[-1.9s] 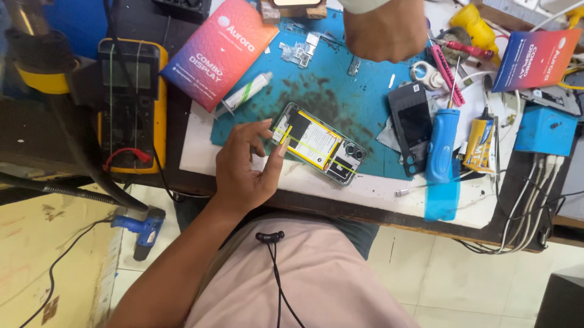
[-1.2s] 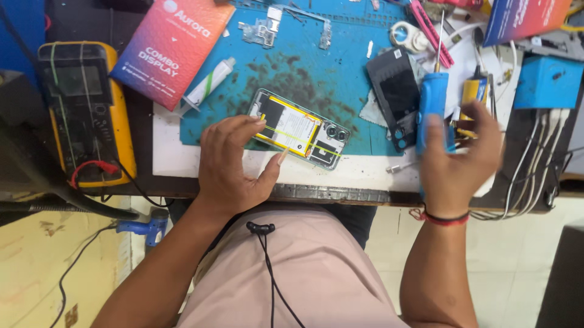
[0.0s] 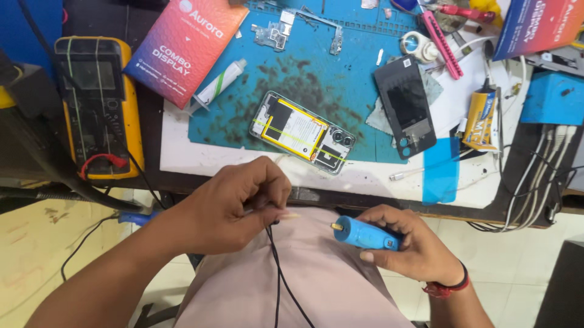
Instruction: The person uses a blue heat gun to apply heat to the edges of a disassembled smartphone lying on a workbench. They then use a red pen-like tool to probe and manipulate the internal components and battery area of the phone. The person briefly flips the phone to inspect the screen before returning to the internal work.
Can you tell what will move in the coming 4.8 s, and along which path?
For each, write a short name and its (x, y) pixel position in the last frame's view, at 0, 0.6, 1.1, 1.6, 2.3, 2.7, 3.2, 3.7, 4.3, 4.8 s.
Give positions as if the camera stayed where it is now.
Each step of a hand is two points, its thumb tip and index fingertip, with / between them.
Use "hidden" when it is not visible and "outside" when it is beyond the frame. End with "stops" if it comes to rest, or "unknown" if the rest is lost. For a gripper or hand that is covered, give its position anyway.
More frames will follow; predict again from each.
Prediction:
blue rotary tool with metal rod: (367, 235) (360, 250) (402, 188) (393, 183) (391, 173) (387, 171) (383, 170) (381, 169) (372, 161) (373, 162)
left hand: (280, 215)/(275, 200) (255, 244)/(231, 238) (260, 206)/(237, 214) (325, 173)/(318, 129) stops
right hand: (367, 256)/(359, 224) (365, 266)/(355, 236) (390, 197)/(401, 170) (376, 192)/(398, 167) (376, 181)/(395, 160) (374, 179)/(392, 156) (370, 179)/(389, 156) (369, 177)/(385, 153) (362, 171)/(377, 146) (363, 172)/(376, 145)

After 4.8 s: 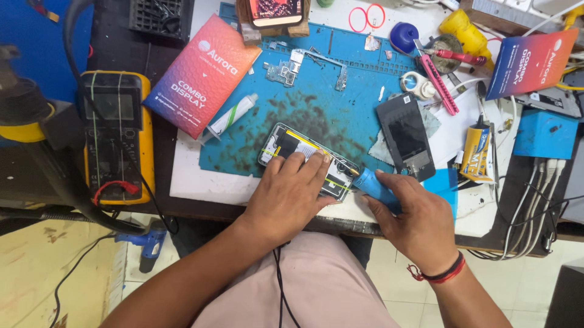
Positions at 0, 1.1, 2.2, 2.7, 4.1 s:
blue rotary tool with metal rod: (378, 190) (360, 173) (373, 179) (375, 240) (402, 203)
left hand: (333, 202)/(325, 156) (334, 202)/(326, 159) (333, 205)/(331, 165) (300, 229)/(303, 219) (311, 188)/(305, 131)
right hand: (368, 200)/(380, 175) (347, 185)/(360, 158) (357, 188)/(378, 162) (365, 260)/(367, 225) (393, 200)/(405, 176)

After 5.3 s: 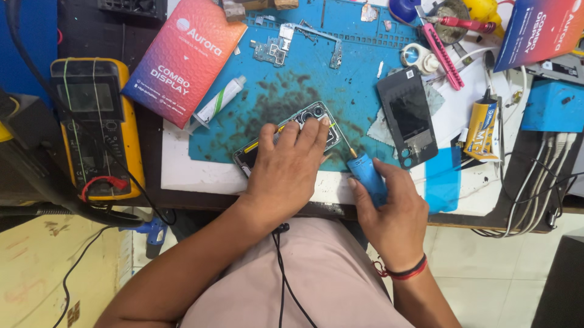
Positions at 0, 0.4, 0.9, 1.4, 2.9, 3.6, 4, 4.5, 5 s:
opened smartphone with yellow-edged battery: (287, 143) (287, 142) (287, 143) (285, 142) (285, 141) (284, 142) (292, 140) (284, 129) (284, 132)
blue rotary tool with metal rod: (369, 179) (368, 179) (368, 178) (368, 176) (365, 171) (372, 165) (395, 182) (391, 193) (392, 193)
left hand: (322, 158)/(324, 118) (315, 155)/(324, 117) (309, 157)/(325, 117) (314, 155)/(324, 117) (314, 154)/(322, 117) (319, 155)/(322, 116) (306, 167)/(332, 121) (331, 185)/(335, 152) (327, 181)/(335, 149)
right hand: (354, 181)/(376, 162) (354, 181)/(374, 163) (353, 180)/(374, 161) (352, 178)/(374, 159) (350, 173)/(371, 152) (356, 169)/(377, 148) (376, 185)/(400, 164) (374, 197)/(393, 177) (376, 197)/(395, 176)

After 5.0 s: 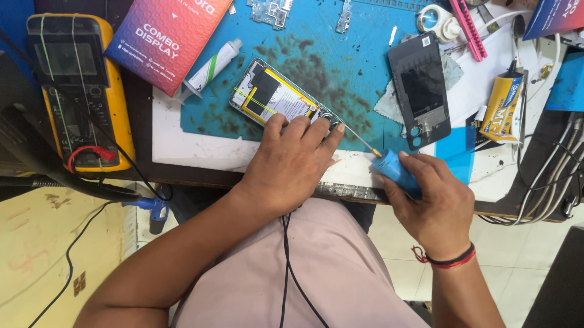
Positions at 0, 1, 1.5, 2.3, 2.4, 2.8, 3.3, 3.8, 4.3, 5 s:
blue rotary tool with metal rod: (398, 174) (392, 172) (396, 179) (397, 184) (397, 186) (396, 192) (396, 192) (390, 189) (387, 182) (381, 171)
left hand: (329, 160)/(339, 126) (315, 156)/(339, 123) (314, 155)/(338, 122) (316, 157)/(339, 126) stops
right hand: (381, 178)/(402, 156) (377, 178)/(397, 154) (380, 182)/(402, 161) (380, 187)/(405, 168) (382, 188)/(405, 170) (380, 195)/(403, 174) (379, 193)/(403, 175) (375, 190)/(399, 173) (371, 184)/(396, 165) (368, 177)/(388, 152)

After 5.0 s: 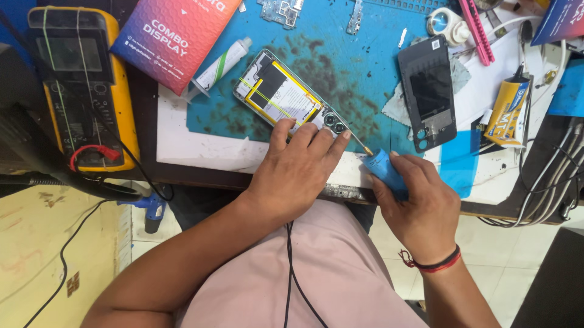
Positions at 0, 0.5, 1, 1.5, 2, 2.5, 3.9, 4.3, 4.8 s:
opened smartphone with yellow-edged battery: (289, 101) (291, 105) (292, 107) (290, 115) stops
blue rotary tool with metal rod: (388, 174) (391, 173) (405, 185) (393, 177) (390, 167) (393, 163) (381, 152) stops
left hand: (323, 162)/(344, 129) (332, 173)/(346, 127) (315, 146)/(322, 79) (328, 139)/(339, 102) (313, 131)/(338, 98) (311, 135)/(334, 97) (312, 133)/(331, 93) stops
right hand: (374, 180)/(395, 156) (374, 176)/(398, 155) (393, 193)/(410, 169) (374, 175)/(399, 156) (375, 169)/(397, 149) (378, 166)/(401, 145) (365, 156)/(387, 133) (363, 153)/(384, 130) (362, 152)/(383, 129)

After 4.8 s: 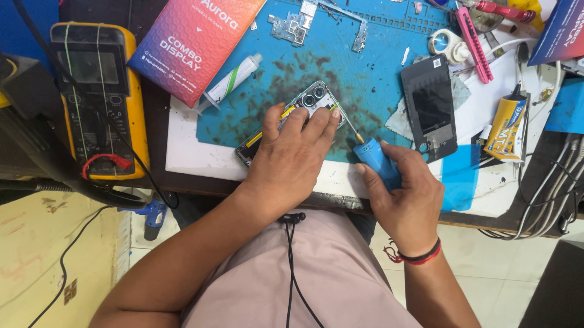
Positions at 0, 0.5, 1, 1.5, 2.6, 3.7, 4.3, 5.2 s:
opened smartphone with yellow-edged battery: (291, 129) (290, 127) (289, 127) (289, 127) (291, 132) (327, 150) (285, 117) (280, 119)
blue rotary tool with metal rod: (378, 164) (375, 161) (379, 154) (382, 148) (407, 226) (392, 163) (395, 175) (371, 177)
left hand: (315, 148)/(335, 109) (314, 146)/(334, 107) (314, 145)/(333, 107) (313, 145)/(333, 107) (153, 160)/(154, 166) (310, 206)/(312, 147) (303, 152)/(271, 89) (310, 138)/(329, 108)
right hand: (362, 166)/(383, 145) (358, 162)/(380, 142) (361, 158)/(383, 135) (363, 154)/(386, 130) (402, 240)/(399, 210) (361, 192)/(362, 154) (381, 175)/(401, 153) (356, 179)/(379, 162)

